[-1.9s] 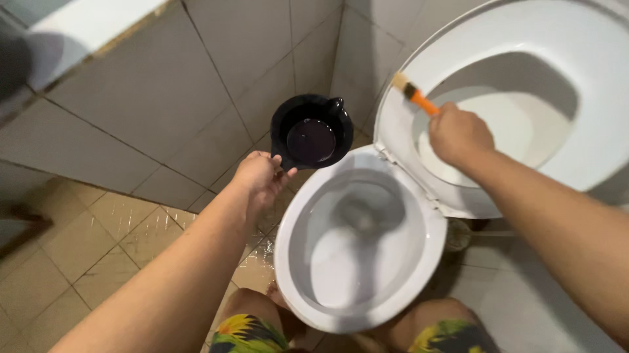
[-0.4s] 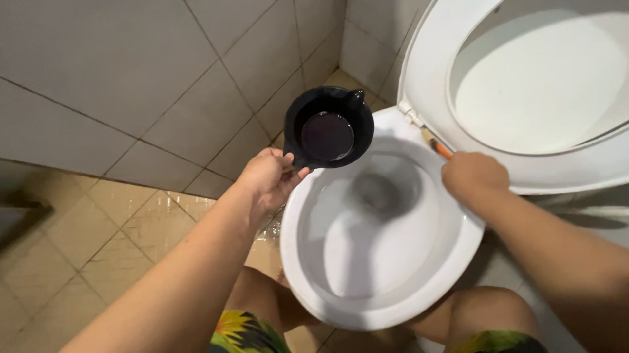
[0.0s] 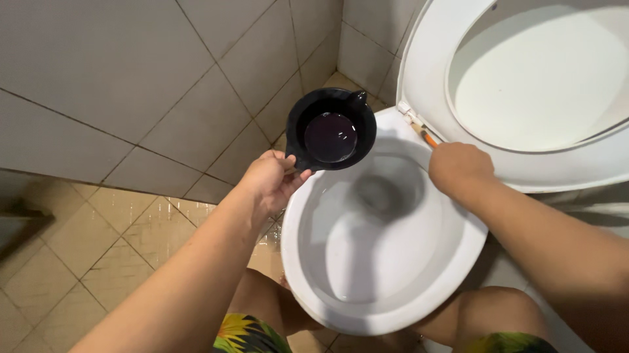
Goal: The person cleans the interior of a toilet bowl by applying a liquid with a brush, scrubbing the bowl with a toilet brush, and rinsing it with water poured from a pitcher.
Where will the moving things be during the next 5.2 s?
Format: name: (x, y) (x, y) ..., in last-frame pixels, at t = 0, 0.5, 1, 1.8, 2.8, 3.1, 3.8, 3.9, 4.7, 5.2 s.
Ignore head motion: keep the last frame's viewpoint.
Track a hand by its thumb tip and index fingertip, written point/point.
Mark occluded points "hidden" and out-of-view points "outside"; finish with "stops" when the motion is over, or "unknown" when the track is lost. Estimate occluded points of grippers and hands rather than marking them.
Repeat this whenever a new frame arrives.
black plastic bowl with spout: (331, 128) (338, 129) (334, 126) (331, 135) (332, 131) (331, 133) (332, 127) (331, 127) (327, 132) (346, 154)
orange-handled paintbrush: (429, 139) (443, 144) (459, 168) (438, 116) (435, 137) (434, 119) (444, 121) (449, 93) (437, 131) (498, 199)
left hand: (292, 159)/(287, 157) (299, 158)/(292, 156) (296, 159)/(290, 156) (292, 166)/(285, 166) (291, 161)/(285, 162) (290, 163)/(287, 163) (293, 157)/(285, 156) (289, 159)/(282, 159) (288, 163)/(285, 164) (303, 185)/(301, 185)
right hand: (449, 164)/(445, 168) (457, 174)/(455, 176) (471, 188)/(473, 195) (461, 142)/(458, 147) (458, 157)/(459, 164) (456, 147)/(453, 150) (459, 150)/(457, 150) (467, 124)/(466, 125) (458, 154)/(455, 153) (522, 230)/(517, 228)

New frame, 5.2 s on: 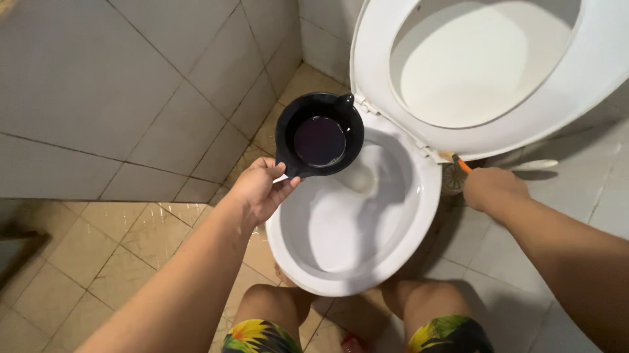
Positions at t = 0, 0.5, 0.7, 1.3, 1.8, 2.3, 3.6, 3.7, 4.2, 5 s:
black plastic bowl with spout: (319, 134) (336, 138) (346, 136) (344, 154) (324, 179) (308, 193) (272, 227) (273, 229) (277, 231) (304, 237)
orange-handled paintbrush: (462, 165) (488, 151) (490, 161) (507, 149) (360, 214) (345, 237) (396, 275) (407, 277) (401, 291) (423, 283)
left hand: (283, 166)/(280, 166) (297, 167)/(294, 168) (307, 167)/(303, 168) (303, 181)/(297, 180) (275, 203)/(270, 200) (257, 218)/(255, 214) (237, 253)/(233, 248) (238, 254)/(234, 250) (238, 255)/(237, 253) (265, 254)/(263, 254)
right hand: (483, 190)/(480, 190) (505, 185)/(503, 180) (512, 185)/(509, 187) (526, 180)/(533, 187) (399, 243)/(402, 231) (383, 272)/(384, 258) (406, 295)/(411, 297) (413, 290)/(418, 295) (406, 307)/(410, 311) (439, 302)/(438, 303)

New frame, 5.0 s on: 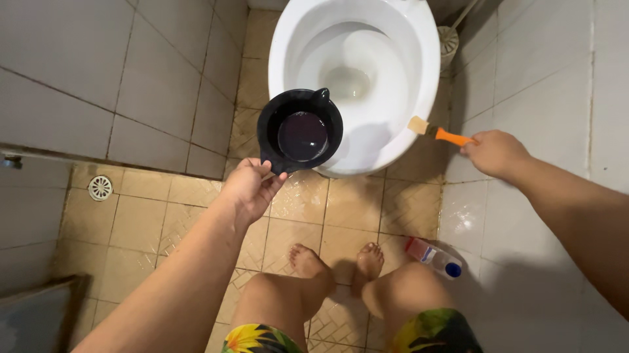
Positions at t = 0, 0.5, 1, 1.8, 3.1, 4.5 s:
black plastic bowl with spout: (300, 129) (307, 113) (308, 98) (339, 47) (306, 49) (209, 96)
orange-handled paintbrush: (445, 135) (439, 128) (453, 94) (451, 22) (447, 62) (278, 3)
left hand: (269, 162)/(266, 163) (276, 146)/(271, 148) (275, 133)/(271, 132) (307, 81)/(302, 78) (279, 85)/(276, 87) (198, 139)/(191, 139)
right hand: (469, 144)/(468, 149) (461, 136)/(466, 141) (471, 104)/(481, 109) (469, 29)/(470, 38) (468, 72)/(472, 80) (293, 7)/(309, 11)

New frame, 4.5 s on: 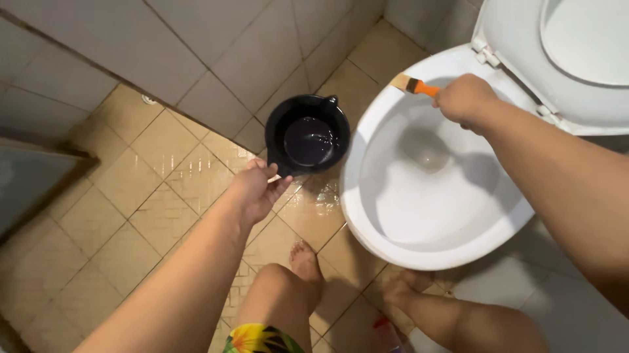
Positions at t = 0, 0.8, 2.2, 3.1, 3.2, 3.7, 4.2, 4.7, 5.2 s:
black plastic bowl with spout: (308, 134) (274, 156) (316, 200) (306, 217) (274, 227) (37, 220) outside outside outside
orange-handled paintbrush: (425, 88) (391, 158) (485, 248) (322, 288) (288, 299) (90, 230) outside outside outside
left hand: (274, 167)/(268, 164) (241, 187)/(235, 184) (273, 226)/(268, 224) (246, 253)/(250, 248) (216, 266)/(220, 258) outside outside outside outside
right hand: (437, 101)/(449, 113) (412, 171)/(416, 173) (511, 267)/(516, 271) (362, 321)/(397, 285) (322, 325)/(367, 291) outside/(112, 28) outside outside outside

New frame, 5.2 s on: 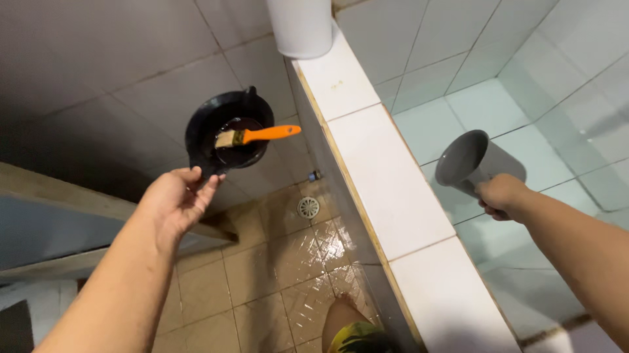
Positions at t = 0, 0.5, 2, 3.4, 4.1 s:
black plastic bowl with spout: (229, 131) (218, 130) (349, 297) outside outside
orange-handled paintbrush: (258, 134) (243, 133) (379, 326) outside outside
gray plastic water pitcher: (480, 167) (445, 186) outside hidden outside
left hand: (196, 169)/(204, 169) (189, 165)/(195, 168) (271, 298)/(281, 299) outside outside
right hand: (478, 189)/(478, 198) (440, 209)/(447, 212) outside unknown

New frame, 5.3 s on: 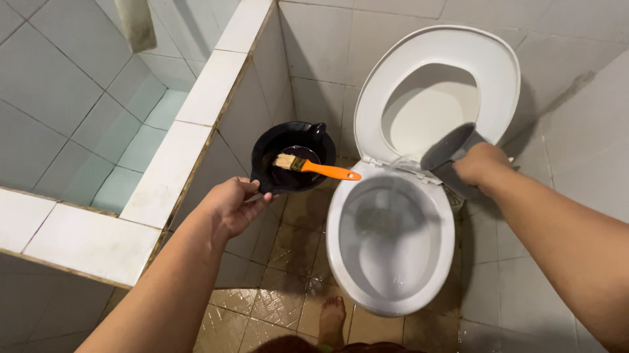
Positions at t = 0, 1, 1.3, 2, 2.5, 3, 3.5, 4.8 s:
black plastic bowl with spout: (293, 157) (271, 239) (253, 275) (193, 302) (138, 293) (7, 338) (48, 319) (379, 323)
orange-handled paintbrush: (316, 168) (299, 244) (283, 280) (228, 301) (176, 299) (61, 342) (95, 331) (398, 346)
gray plastic water pitcher: (458, 159) (512, 220) (477, 266) (376, 189) (290, 159) (40, 181) (19, 159) hidden
left hand: (254, 182)/(252, 183) (229, 280)/(231, 279) (212, 323)/(212, 321) outside (76, 347)/(82, 344) outside outside (332, 339)/(334, 336)
right hand: (460, 165)/(469, 170) (517, 248)/(539, 248) (486, 296)/(503, 290) (388, 242)/(397, 226) (321, 153)/(320, 178) (125, 157)/(128, 201) (115, 151)/(118, 172) outside

